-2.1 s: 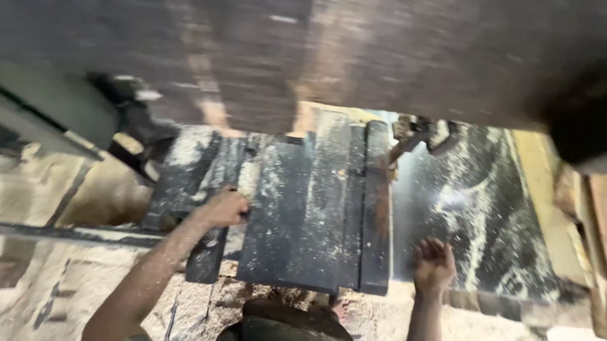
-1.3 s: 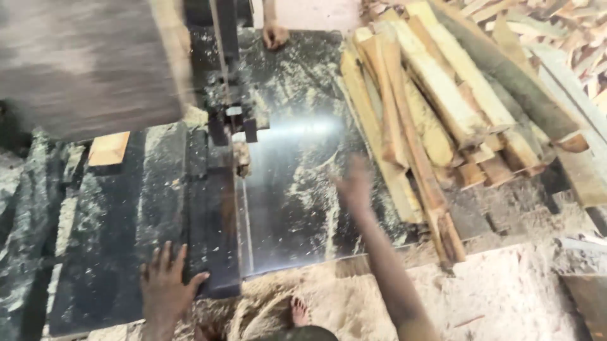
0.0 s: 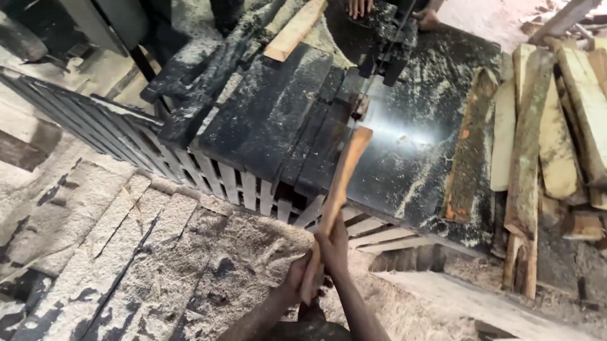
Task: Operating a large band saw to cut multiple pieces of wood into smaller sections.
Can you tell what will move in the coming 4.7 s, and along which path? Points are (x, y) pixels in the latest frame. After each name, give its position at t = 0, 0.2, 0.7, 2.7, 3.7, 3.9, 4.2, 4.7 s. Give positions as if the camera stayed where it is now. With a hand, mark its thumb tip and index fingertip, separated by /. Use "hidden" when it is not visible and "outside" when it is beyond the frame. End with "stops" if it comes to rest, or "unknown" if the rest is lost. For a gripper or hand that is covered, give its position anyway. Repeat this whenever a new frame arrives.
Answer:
short orange wood slab: (336, 208) (336, 174) (350, 129) (317, 31) stops
brown bark-covered slab: (469, 144) (469, 144) (469, 144) (330, 195) (338, 169) (337, 175) (340, 163) (349, 135)
left hand: (310, 250)/(330, 259) (317, 242)/(310, 219) (324, 197)/(324, 171) unknown
right hand: (319, 232)/(335, 208) (313, 194)/(323, 181) (331, 146)/(349, 138) (285, 275)/(307, 248) (299, 225)/(332, 206) (296, 237)/(323, 218) (307, 217)/(328, 201) (350, 135)/(359, 132)

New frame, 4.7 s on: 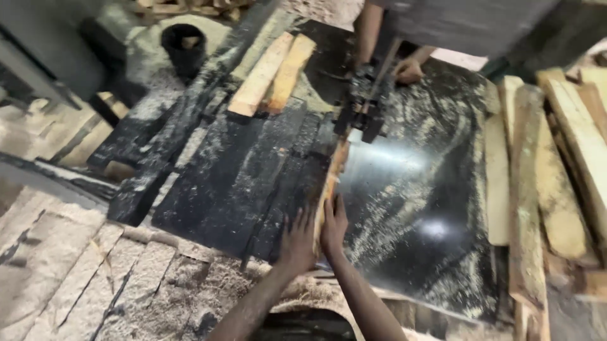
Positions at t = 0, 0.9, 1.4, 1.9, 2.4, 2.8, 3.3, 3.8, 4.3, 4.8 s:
brown bark-covered slab: (330, 185) hidden hidden hidden hidden hidden (254, 72) stops
long greenish bark slab: (526, 194) (462, 228) outside outside (323, 321) (321, 293) (299, 309) (317, 248) (326, 194) (324, 176)
left hand: (318, 247)/(310, 209) (354, 327)/(340, 274) outside outside outside outside outside outside (312, 309)/(312, 256) (323, 247)/(314, 206)
right hand: (328, 200)/(339, 192) (403, 310)/(431, 300) outside outside outside outside outside outside/(306, 340) (299, 272)/(329, 240) (387, 217)/(441, 202)

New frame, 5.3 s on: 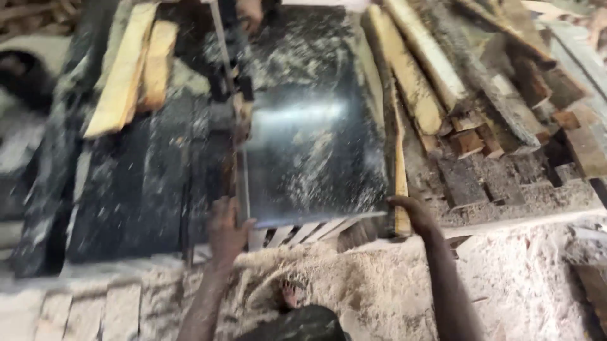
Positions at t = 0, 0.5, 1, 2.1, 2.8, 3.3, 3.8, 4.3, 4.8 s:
long greenish bark slab: (217, 129) (188, 101) (155, 70) stops
long pale plank with dark end: (391, 123) (294, 310) outside (234, 210) (225, 143) (125, 84) stops
short pale yellow board: (380, 93) (380, 93) (380, 93) (380, 93) (380, 93) (380, 93) (380, 93) (380, 93) (355, 101)
left hand: (256, 227)/(235, 204) outside outside outside/(255, 318) (257, 223)/(229, 192) (119, 206)/(120, 193) (71, 213)/(76, 207) (66, 211)/(67, 194) (267, 236)/(260, 218)
right hand: (388, 205)/(392, 194) outside/(309, 324) outside (251, 291)/(256, 263) (248, 217)/(247, 194) (253, 191)/(257, 179) (259, 191)/(268, 178) (326, 158)/(343, 147) (347, 152)/(360, 146)

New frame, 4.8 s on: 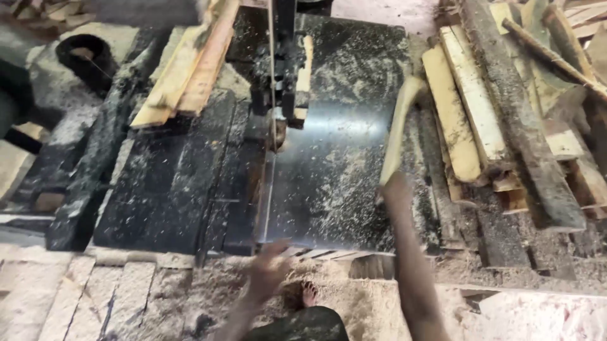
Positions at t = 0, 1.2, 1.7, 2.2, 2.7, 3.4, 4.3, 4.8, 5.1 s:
short pale yellow board: (398, 133) (247, 183) (243, 175) (246, 146) (148, 98) stops
whitish plank with dark end: (473, 99) (473, 99) (473, 99) (473, 99) (316, 236) (235, 251) (249, 184) (256, 156) (256, 156)
curved brown bark slab: hidden (383, 144) (383, 144) (383, 144) (383, 144) (383, 144) (383, 144) (396, 116) (374, 186)
left hand: (281, 259)/(278, 239) (270, 264)/(254, 235) (266, 248)/(253, 223) (282, 198)/(252, 163) (303, 316)/(292, 292) (230, 316)/(257, 303) (256, 234)/(259, 227) (258, 252)/(253, 229) (306, 310)/(294, 277)
right hand: (380, 184)/(395, 180) (252, 205)/(272, 186) (264, 229)/(272, 218) (312, 143)/(334, 134) (309, 300)/(321, 283) (238, 317)/(261, 265) (267, 214)/(273, 200) (387, 160)/(396, 146) (350, 242)/(367, 215)

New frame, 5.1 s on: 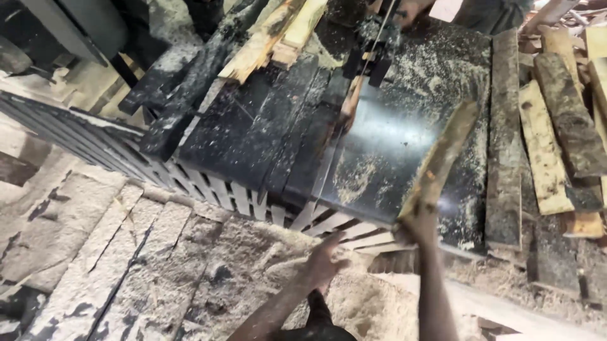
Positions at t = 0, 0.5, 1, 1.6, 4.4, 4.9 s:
curved brown bark slab: (436, 170) (314, 246) (325, 175) (345, 125) (308, 13) (308, 13)
long gray bark slab: (505, 142) (505, 142) (505, 142) (505, 142) (308, 215) (317, 188)
left hand: (350, 261)/(343, 231) outside/(291, 318) (297, 274)/(291, 251) (330, 161)/(334, 145) unknown
right hand: (399, 218)/(420, 198) (301, 320)/(318, 290) (297, 240)/(320, 220) (349, 134)/(353, 134) (266, 270)/(308, 239) (283, 235)/(316, 208)

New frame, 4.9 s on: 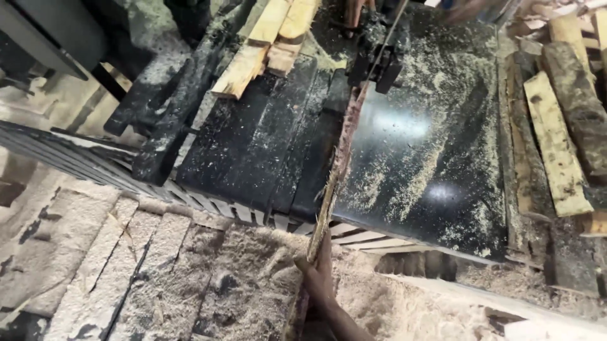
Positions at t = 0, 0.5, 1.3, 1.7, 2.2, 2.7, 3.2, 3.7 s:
long gray bark slab: (328, 204) (335, 187) (367, 127) (369, 104) hidden hidden hidden hidden
yellow board with dark spots: (556, 144) (556, 144) (561, 132) (459, 190) (337, 196) (341, 154) (346, 141) (351, 108)
right hand: (297, 259)/(328, 226) (319, 249)/(338, 222) (565, 190)/(585, 186) (423, 238)/(446, 235) (305, 285)/(324, 255) (311, 214)/(338, 198) (343, 186)/(343, 179) (350, 134)/(351, 131)

